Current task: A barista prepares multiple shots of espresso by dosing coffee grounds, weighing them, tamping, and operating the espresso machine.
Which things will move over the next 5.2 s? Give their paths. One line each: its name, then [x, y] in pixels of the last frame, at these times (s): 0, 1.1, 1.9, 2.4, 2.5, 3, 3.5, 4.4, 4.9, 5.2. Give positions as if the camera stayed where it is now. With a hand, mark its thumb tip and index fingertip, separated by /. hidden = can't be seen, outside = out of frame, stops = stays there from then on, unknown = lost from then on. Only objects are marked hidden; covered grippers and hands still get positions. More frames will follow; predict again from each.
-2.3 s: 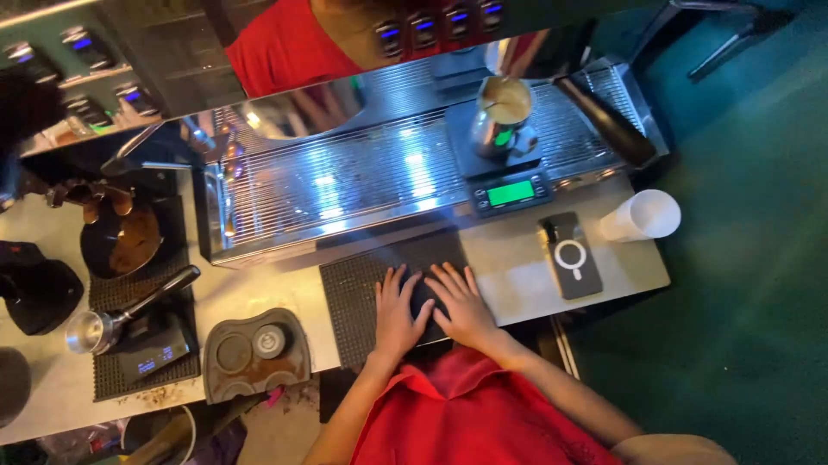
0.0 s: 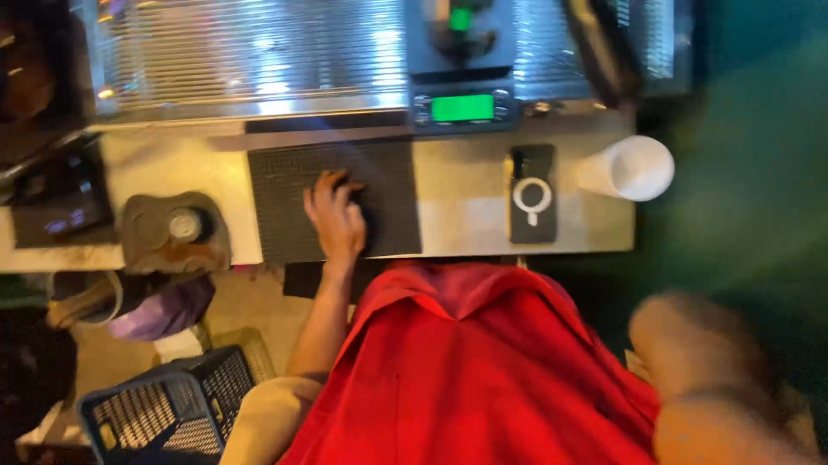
left hand: [350, 210]/[361, 191] [411, 207]/[384, 178] [427, 213]/[384, 178] [429, 213]/[388, 182] [429, 214]/[387, 182] [407, 268]/[399, 213] [409, 234]/[392, 200] [401, 201]/[403, 198] stops
right hand: [776, 365]/[775, 305] [439, 214]/[440, 193] stops

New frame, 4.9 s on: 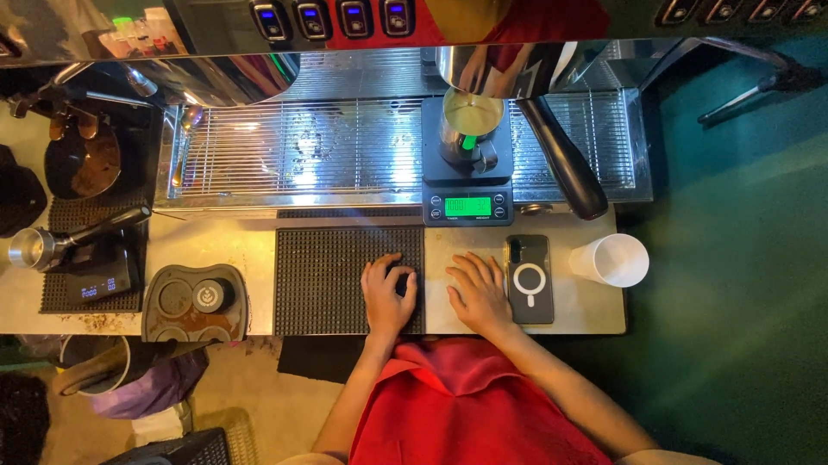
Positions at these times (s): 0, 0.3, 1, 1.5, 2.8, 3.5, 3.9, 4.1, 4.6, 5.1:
left hand: [411, 272]/[411, 274] [413, 272]/[411, 274] [415, 272]/[412, 274] [341, 288]/[335, 273] outside/[1, 299] [318, 316]/[329, 301] [425, 279]/[420, 261] [427, 273]/[422, 260] [431, 271]/[427, 260] [429, 267]/[428, 262]
right hand: [449, 288]/[448, 271] [448, 287]/[448, 271] [449, 288]/[448, 271] [359, 288]/[348, 268] [18, 228]/[11, 215] [391, 273]/[389, 263] [447, 274]/[448, 251] stops

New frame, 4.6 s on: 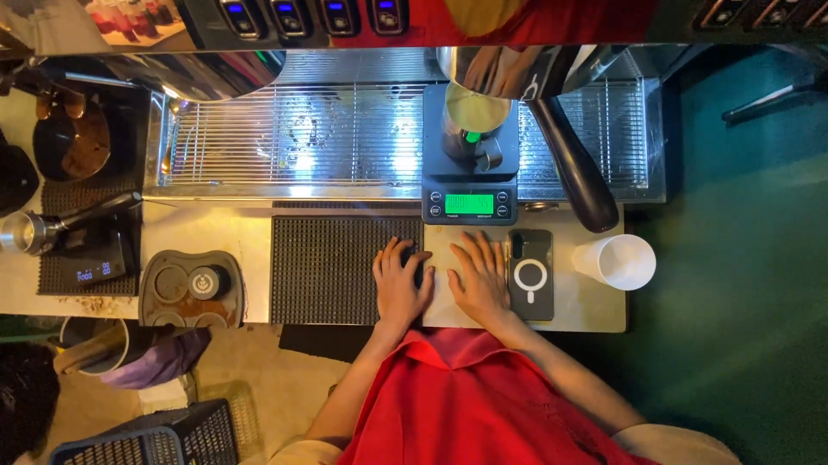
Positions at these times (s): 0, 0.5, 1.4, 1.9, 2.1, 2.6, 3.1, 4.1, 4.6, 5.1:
black scale with green display: [470, 174] [470, 174] [470, 174] [470, 174] [470, 176] [414, 176] [343, 176] stops
small steel pitcher: [475, 123] [475, 123] [475, 123] [475, 123] [473, 126] [413, 120] [327, 122] stops
spouted portafilter with black handle: [569, 155] [569, 155] [569, 155] [569, 155] [569, 155] [569, 155] [569, 155] [488, 171] [213, 328] [87, 353]
left hand: [431, 267]/[427, 255] [429, 263]/[429, 257] [430, 266]/[428, 258] [428, 248]/[404, 214] [445, 234]/[410, 187] [388, 227]/[365, 185] [314, 241]/[294, 220] [363, 296]/[368, 289] [183, 376]/[183, 370] [41, 357]/[78, 364]
right hand: [449, 269]/[452, 246] [447, 269]/[451, 246] [608, 251]/[611, 235] [745, 236]/[731, 214] [530, 221]/[543, 188] [467, 212]/[468, 178] [516, 185]/[489, 183] [477, 200]/[467, 185] [237, 334]/[226, 343] [113, 362]/[94, 342]

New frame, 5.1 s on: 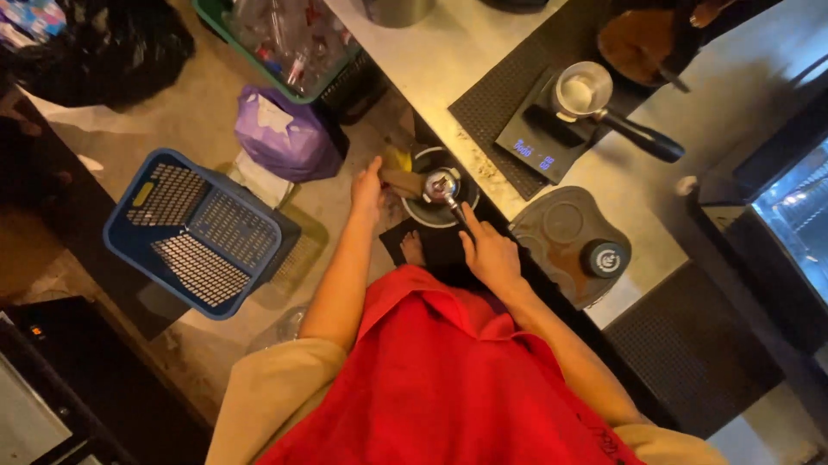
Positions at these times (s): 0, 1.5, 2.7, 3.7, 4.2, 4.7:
spouted portafilter with black handle: [457, 209] [474, 228] [451, 210] [602, 327] [710, 352] [717, 358]
brown cleaning cloth: [402, 181] [434, 198] [388, 180] [440, 183] stops
left hand: [382, 153]/[368, 170] [444, 216]/[445, 213] [381, 185]/[380, 201] [600, 273]/[621, 247] [630, 361]/[662, 347] [588, 248]/[605, 226]
right hand: [463, 234]/[463, 203] [481, 249]/[461, 235] [458, 243]/[461, 208] [609, 348]/[590, 338] [702, 388]/[730, 366] [688, 284]/[707, 270]

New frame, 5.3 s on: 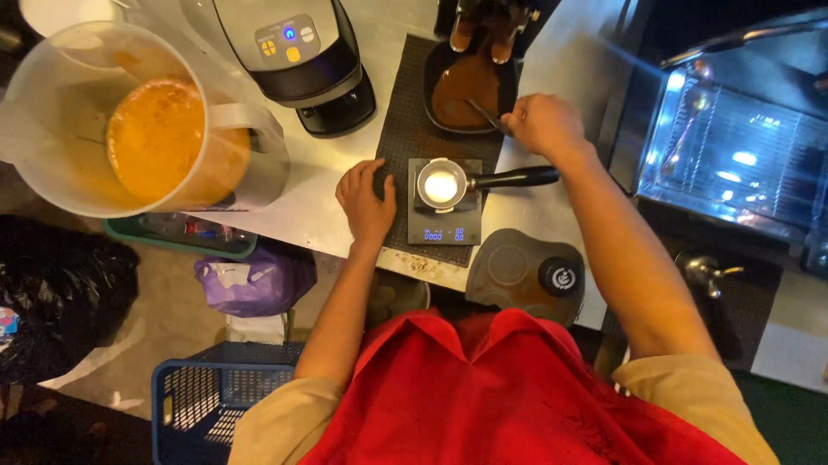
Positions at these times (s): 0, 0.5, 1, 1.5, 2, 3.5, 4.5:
metal spoon: [489, 116] [492, 98] [502, 65] [507, 77] [503, 102] [503, 68] [505, 95]
right hand: [506, 119]/[515, 129] [510, 118]/[511, 125] [519, 86]/[512, 67] [528, 81]/[511, 69] [530, 96]/[513, 93] [529, 82]/[517, 68] [543, 92]/[529, 88]

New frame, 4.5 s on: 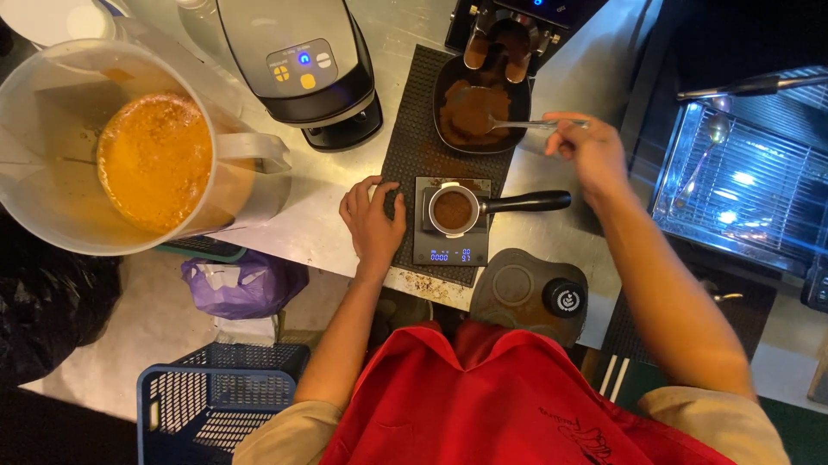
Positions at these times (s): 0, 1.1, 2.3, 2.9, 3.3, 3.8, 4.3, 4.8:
metal spoon: [520, 124] [518, 101] [517, 193] [532, 117] [507, 132] [536, 154] [528, 199] [500, 118]
right hand: [561, 125]/[545, 118] [547, 109]/[530, 99] [576, 199]/[553, 183] [563, 129]/[550, 117] [547, 128]/[532, 125] [591, 154]/[569, 149] [578, 209]/[559, 192] [524, 180]/[528, 164]

